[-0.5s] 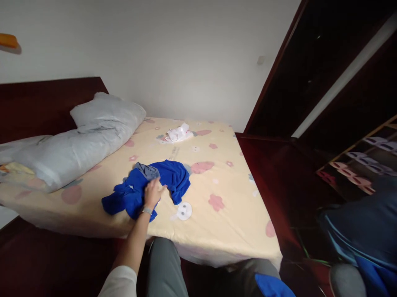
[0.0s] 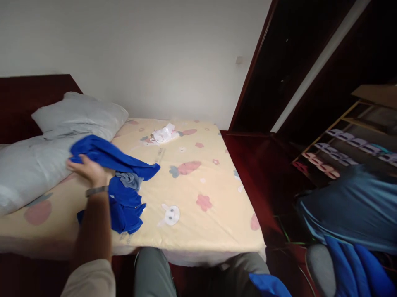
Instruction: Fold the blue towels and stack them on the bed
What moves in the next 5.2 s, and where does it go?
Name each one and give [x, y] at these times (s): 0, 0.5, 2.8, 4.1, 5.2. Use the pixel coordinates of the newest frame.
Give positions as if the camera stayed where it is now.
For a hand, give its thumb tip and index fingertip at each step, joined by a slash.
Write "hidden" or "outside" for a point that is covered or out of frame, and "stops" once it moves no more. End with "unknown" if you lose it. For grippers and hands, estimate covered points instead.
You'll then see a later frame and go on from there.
blue towel: [112, 157] [106, 188] stops
left hand: [89, 158]/[74, 158] [212, 291]/[213, 254] [164, 176]/[164, 175] [156, 184]/[156, 183] [151, 225]/[148, 220]

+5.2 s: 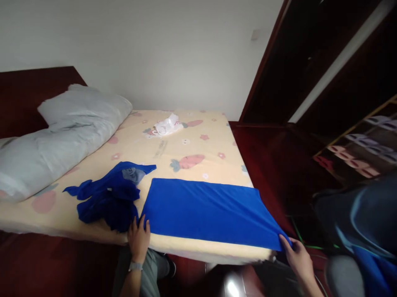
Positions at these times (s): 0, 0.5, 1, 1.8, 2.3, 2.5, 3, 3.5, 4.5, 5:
blue towel: [205, 211] [201, 214] [197, 215] [177, 214] [170, 220] [162, 215] [186, 240] [203, 205] [206, 210] [206, 209]
left hand: [147, 221]/[145, 215] [134, 225]/[136, 219] [280, 265]/[280, 255] [151, 227]/[150, 225] [138, 230]/[139, 232] [135, 228]/[136, 230] [123, 240]/[122, 236] [181, 164]/[180, 163] [179, 234]/[175, 233] [175, 236]/[179, 230]
right hand: [280, 235]/[285, 241] [274, 245]/[272, 246] [258, 192]/[260, 193] [174, 178]/[173, 178] [151, 185]/[151, 186] [154, 178]/[154, 176] [262, 215]/[256, 208] [233, 169]/[232, 169] [240, 243]/[241, 254] [239, 250]/[232, 240]

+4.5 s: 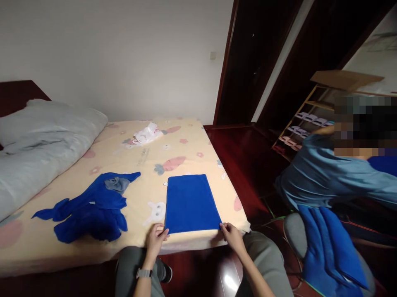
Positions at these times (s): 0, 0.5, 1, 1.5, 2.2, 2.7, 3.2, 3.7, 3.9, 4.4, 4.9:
blue towel: [190, 203] [191, 202] [191, 198] [191, 206] [191, 204] [191, 203] [191, 205] [190, 207] [192, 212] [191, 206] [191, 206]
left hand: [169, 229]/[165, 231] [165, 233]/[168, 227] [167, 224]/[168, 222] [168, 227]/[167, 222] [168, 227]/[166, 219] [189, 236]/[190, 220] [168, 235]/[173, 223] [165, 236]/[174, 227] [166, 244]/[175, 235] [169, 230]/[168, 220] [168, 226]/[169, 217]
right hand: [221, 224]/[223, 233] [221, 230]/[215, 223] [220, 219]/[218, 217] [221, 220]/[219, 217] [220, 218]/[219, 214] [200, 234]/[197, 219] [219, 228]/[214, 215] [227, 228]/[215, 220] [229, 235]/[217, 226] [222, 219]/[220, 216] [217, 215]/[218, 211]

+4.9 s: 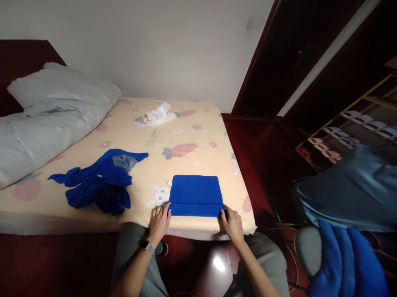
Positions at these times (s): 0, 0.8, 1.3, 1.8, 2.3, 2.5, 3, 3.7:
left hand: [170, 210]/[172, 202] [187, 223]/[190, 209] [166, 211]/[174, 204] [169, 206]/[170, 200] [171, 204]/[171, 195] [186, 212]/[191, 201] [170, 205]/[177, 195] [172, 188]/[170, 184]
right hand: [223, 210]/[223, 205] [207, 221]/[205, 207] [223, 215]/[216, 205] [225, 208]/[222, 203] [223, 202]/[223, 195] [209, 210]/[204, 199] [221, 209]/[214, 198] [221, 190]/[220, 189]

